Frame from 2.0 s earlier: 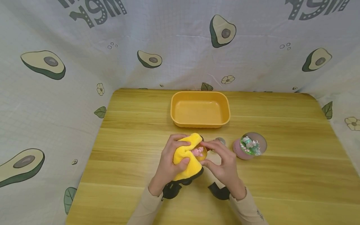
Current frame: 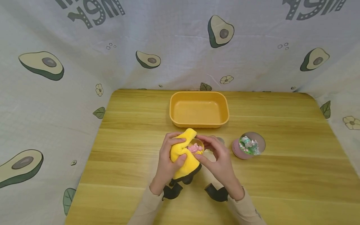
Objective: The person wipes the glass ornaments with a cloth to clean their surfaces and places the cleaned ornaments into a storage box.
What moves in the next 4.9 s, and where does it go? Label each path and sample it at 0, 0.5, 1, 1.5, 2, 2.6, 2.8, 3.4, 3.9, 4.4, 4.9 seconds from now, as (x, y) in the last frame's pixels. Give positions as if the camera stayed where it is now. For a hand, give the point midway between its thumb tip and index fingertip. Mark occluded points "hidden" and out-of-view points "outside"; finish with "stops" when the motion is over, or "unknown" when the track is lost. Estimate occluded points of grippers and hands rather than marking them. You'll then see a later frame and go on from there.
yellow cleaning cloth: (184, 156) (190, 158) (187, 156) (186, 156) (180, 156) (177, 156) (174, 157) (170, 160) (168, 161) stops
small pink-based snow globe: (195, 148) (199, 150) (197, 148) (197, 147) (199, 146) (198, 144) (198, 141) (195, 127) (191, 119) (187, 108) (184, 105)
left hand: (192, 148) (198, 153) (195, 149) (193, 149) (188, 148) (183, 149) (181, 149) (176, 151) (174, 152) stops
right hand: (203, 148) (206, 149) (205, 146) (205, 146) (206, 142) (204, 140) (204, 137) (201, 123) (197, 113) (194, 103) (190, 98)

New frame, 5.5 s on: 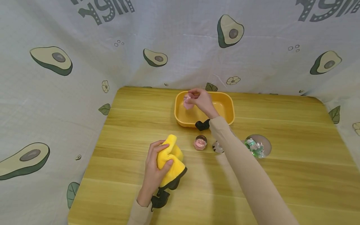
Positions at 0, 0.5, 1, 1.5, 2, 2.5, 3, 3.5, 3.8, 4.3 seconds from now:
right hand: (194, 96) (193, 97) (193, 99) (192, 100) (192, 101) (193, 97) (202, 90) (215, 87) (220, 93) (224, 112)

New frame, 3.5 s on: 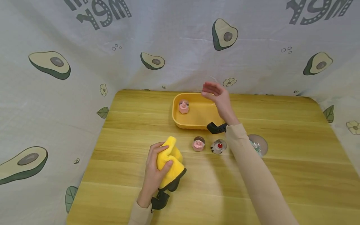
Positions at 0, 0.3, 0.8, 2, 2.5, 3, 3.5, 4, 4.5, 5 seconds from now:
yellow cleaning cloth: (170, 164) (170, 163) (170, 162) (170, 163) (171, 163) (172, 162) (173, 162) (172, 161) (174, 158) (177, 154)
left hand: (177, 155) (177, 154) (176, 154) (176, 154) (178, 154) (178, 154) (180, 154) (179, 153) (181, 149) (184, 144)
right hand: (210, 88) (215, 94) (220, 113) (211, 143) (206, 143) (205, 144) (205, 145) (204, 144) (208, 144) (209, 145)

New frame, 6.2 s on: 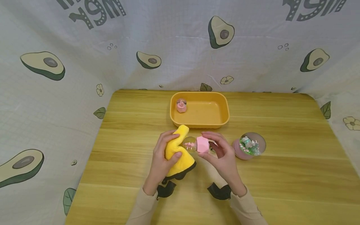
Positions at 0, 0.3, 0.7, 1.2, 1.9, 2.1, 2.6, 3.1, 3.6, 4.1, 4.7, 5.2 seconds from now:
yellow cleaning cloth: (179, 153) (181, 153) (185, 154) (185, 156) (182, 155) (183, 156) (186, 157) (182, 156) (186, 157) (182, 156) (185, 158) (180, 155)
small pink-based snow globe: (196, 144) (196, 147) (194, 148) (193, 151) (191, 148) (192, 150) (194, 151) (191, 149) (194, 150) (191, 149) (193, 151) (189, 148)
left hand: (187, 144) (189, 144) (194, 145) (195, 149) (190, 147) (191, 148) (194, 152) (191, 146) (194, 151) (190, 147) (194, 151) (189, 146)
right hand: (209, 146) (207, 150) (205, 154) (205, 152) (203, 153) (204, 154) (205, 152) (203, 154) (206, 152) (204, 155) (206, 152) (202, 152)

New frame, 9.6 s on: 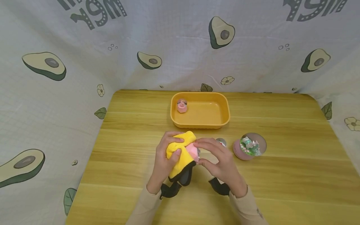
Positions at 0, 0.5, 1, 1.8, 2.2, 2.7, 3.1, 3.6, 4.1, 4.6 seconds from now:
yellow cleaning cloth: (181, 156) (184, 156) (180, 156) (184, 156) (186, 155) (179, 154) (180, 155) (179, 152) stops
small pink-based snow globe: (191, 151) (193, 149) (190, 150) (194, 150) (196, 151) (190, 148) (192, 150) (195, 150) (201, 145) (211, 142)
left hand: (189, 146) (192, 148) (189, 144) (194, 151) (197, 153) (186, 144) (187, 146) (186, 145) stops
right hand: (203, 154) (203, 149) (201, 156) (205, 150) (207, 147) (201, 151) (204, 153) (206, 153) (214, 151) (216, 143)

